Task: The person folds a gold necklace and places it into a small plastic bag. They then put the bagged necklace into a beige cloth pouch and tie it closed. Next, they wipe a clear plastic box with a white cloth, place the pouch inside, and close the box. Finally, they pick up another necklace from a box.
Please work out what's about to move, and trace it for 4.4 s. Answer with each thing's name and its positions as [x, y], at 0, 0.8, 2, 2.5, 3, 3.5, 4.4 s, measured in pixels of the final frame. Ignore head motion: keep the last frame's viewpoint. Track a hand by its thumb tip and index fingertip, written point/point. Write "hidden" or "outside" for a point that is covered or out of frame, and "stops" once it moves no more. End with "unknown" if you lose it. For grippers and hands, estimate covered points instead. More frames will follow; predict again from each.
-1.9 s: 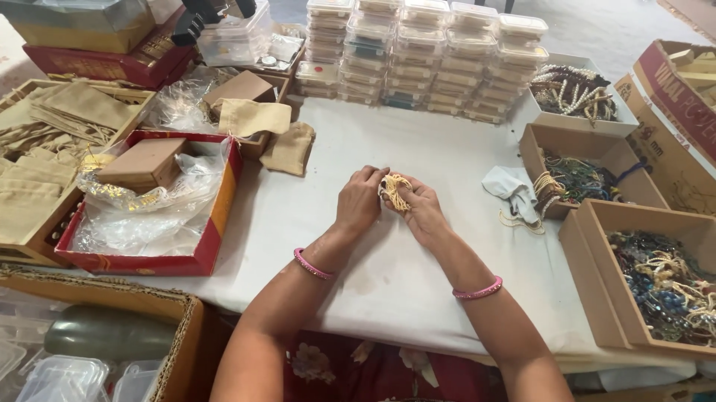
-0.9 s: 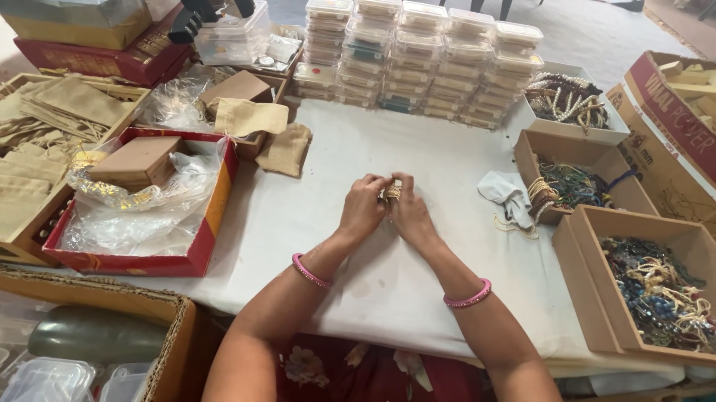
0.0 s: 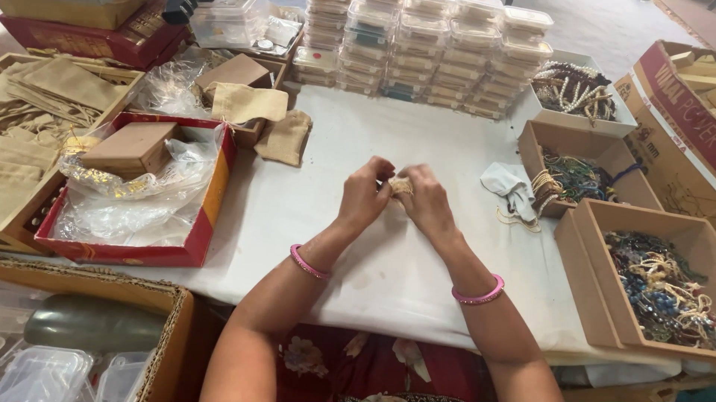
gold necklace: [401, 186] [402, 178] [388, 187] [387, 190] [385, 169] [386, 173] [395, 185]
small clear plastic bag: [401, 184] [408, 173] [400, 171] [404, 173] [401, 155] [413, 160] [414, 181]
left hand: [390, 179]/[391, 169] [405, 182]/[390, 144] [372, 158]/[378, 159] [313, 143]/[279, 147] [285, 135]/[267, 133] [400, 174]/[399, 172] [390, 164]/[402, 164]
right hand: [398, 192]/[399, 181] [409, 175]/[410, 167] [414, 174]/[418, 173] [409, 174]/[417, 178] [410, 169]/[416, 171] [429, 168]/[429, 171] [428, 179]/[426, 172]

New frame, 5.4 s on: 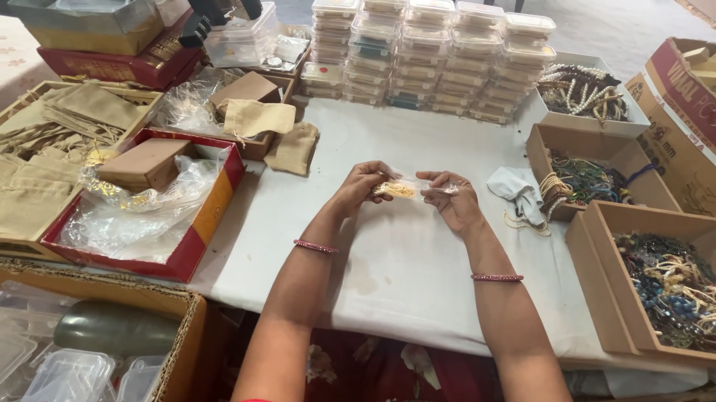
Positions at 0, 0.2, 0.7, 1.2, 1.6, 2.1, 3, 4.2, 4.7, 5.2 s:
gold necklace: [396, 190] [395, 181] [421, 180] [414, 193] [416, 195] [416, 194] [419, 203] [392, 187] [401, 187] hidden
small clear plastic bag: [412, 188] [414, 177] [439, 172] [419, 180] [422, 181] [421, 182] [428, 187] [392, 183] [401, 186] hidden
left hand: [388, 176]/[394, 176] [385, 172]/[390, 174] [398, 174]/[410, 173] [409, 199]/[404, 178] [413, 210]/[409, 182] [413, 209]/[409, 189] [418, 207]/[418, 197] [391, 177]/[396, 167] [391, 183]/[395, 179] [401, 186]/[403, 182]
right hand: [434, 183]/[435, 183] [450, 178]/[443, 169] [426, 178]/[422, 171] [424, 170]/[422, 172] [421, 176]/[424, 178] [421, 178]/[423, 178] [424, 176]/[423, 172] [400, 203]/[396, 179] [412, 191]/[406, 173] [409, 188]/[404, 173]

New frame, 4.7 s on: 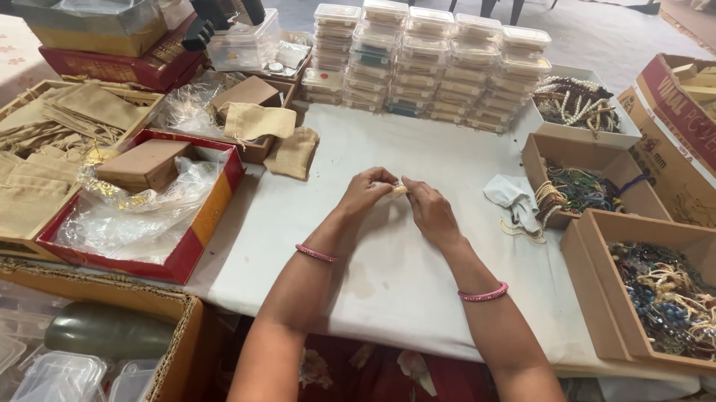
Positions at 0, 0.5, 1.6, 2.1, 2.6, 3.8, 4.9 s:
beige cloth drawstring pouch: [260, 122] [260, 122] [350, 150] [372, 178] [363, 165] [382, 170] [399, 173]
left hand: [389, 186]/[393, 182] [399, 189]/[401, 185] [346, 155]/[351, 144] [362, 179]/[358, 157] [375, 181]/[375, 183] [404, 200]/[414, 183] [393, 188]/[388, 174]
right hand: [410, 194]/[405, 176] [407, 191]/[403, 176] [406, 192]/[408, 187] [422, 183]/[424, 179] [413, 195]/[411, 192] [416, 191]/[418, 192] [409, 190]/[426, 176]

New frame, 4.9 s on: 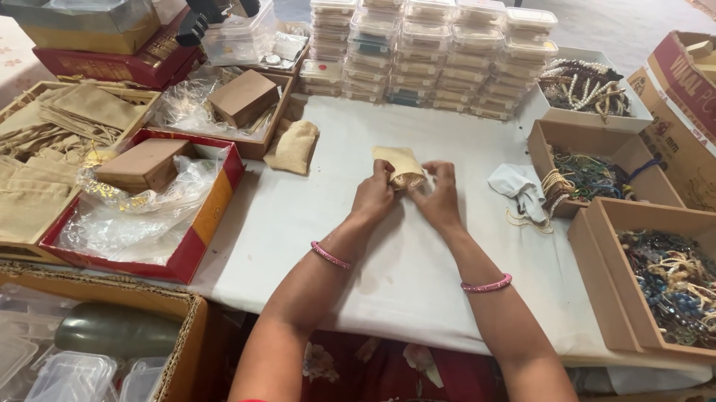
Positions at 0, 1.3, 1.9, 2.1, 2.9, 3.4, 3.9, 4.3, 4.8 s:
beige cloth drawstring pouch: [398, 166] [413, 174] [419, 175] [421, 174] [414, 172] [414, 173] [410, 185] [400, 179] [398, 176]
left hand: [393, 182]/[388, 168] [411, 197]/[405, 192] [396, 177]/[390, 174] [403, 183]/[400, 175] [414, 188]/[417, 177] [392, 188]/[401, 176] [385, 176]/[389, 170] [394, 181]/[383, 160] [382, 177]/[385, 165]
right hand: [409, 184]/[427, 169] [423, 190]/[429, 176] [394, 213]/[400, 190] [393, 214]/[412, 181] [398, 208]/[408, 186] [395, 207]/[396, 186] [429, 177]/[427, 169] [415, 187]/[420, 169] [424, 188]/[420, 180]

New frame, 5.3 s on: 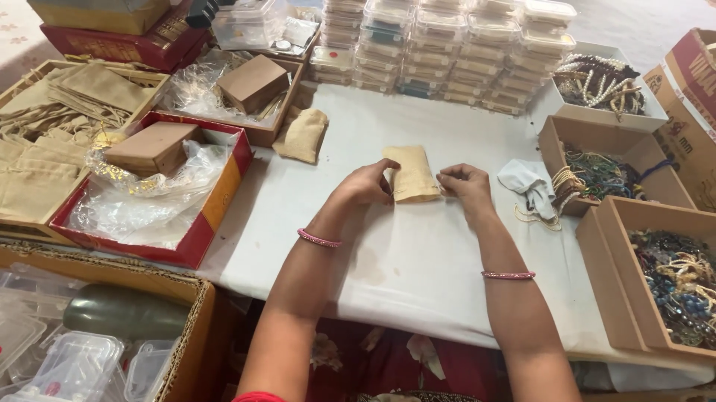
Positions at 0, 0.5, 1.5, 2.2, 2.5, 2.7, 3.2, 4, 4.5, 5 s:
beige cloth drawstring pouch: [411, 174] [405, 176] [412, 173] [416, 167] [418, 169] [418, 169] [423, 192] stops
left hand: [391, 206]/[397, 166] [387, 180]/[390, 169] [402, 185]/[402, 175] [412, 199]/[411, 196] [410, 191]/[413, 189] [410, 194]/[412, 188] [416, 183]/[411, 181] [414, 182]/[407, 176] [422, 187]/[420, 174] [426, 192]/[429, 181]
right hand: [439, 178]/[440, 175] [426, 195]/[419, 184] [431, 193]/[427, 191] [442, 197]/[424, 183] [441, 194]/[430, 182] [439, 193]/[432, 183] [431, 196]/[432, 192] [436, 191]/[435, 179] [436, 193]/[439, 186] [430, 185]/[436, 189]

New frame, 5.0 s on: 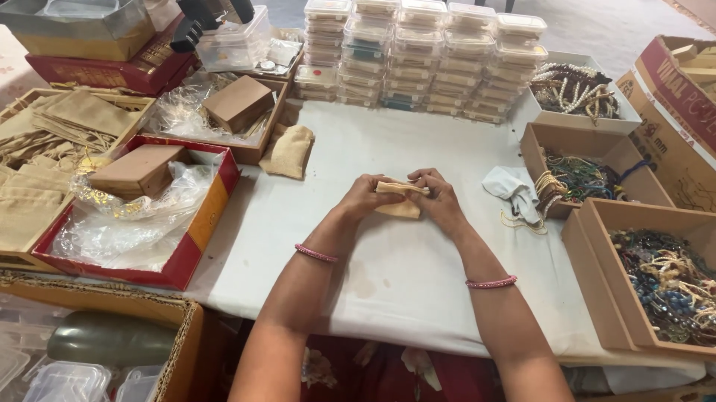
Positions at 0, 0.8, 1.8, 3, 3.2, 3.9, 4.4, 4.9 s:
beige cloth drawstring pouch: [398, 199] [398, 202] [408, 193] [414, 203] [412, 205] [415, 196] [406, 203] [395, 196]
left hand: [403, 201]/[406, 190] [402, 194]/[386, 182] [403, 187]/[393, 172] [408, 202]/[393, 200] [406, 203]/[398, 200] [401, 194]/[397, 189] [401, 190]/[400, 178] [397, 179]/[394, 181]
right hand: [407, 194]/[412, 198] [408, 192]/[407, 184] [420, 179]/[417, 184] [422, 178]/[421, 190] [421, 178]/[418, 191] [418, 181]/[430, 186] [411, 181]/[414, 188] [405, 190]/[401, 186]

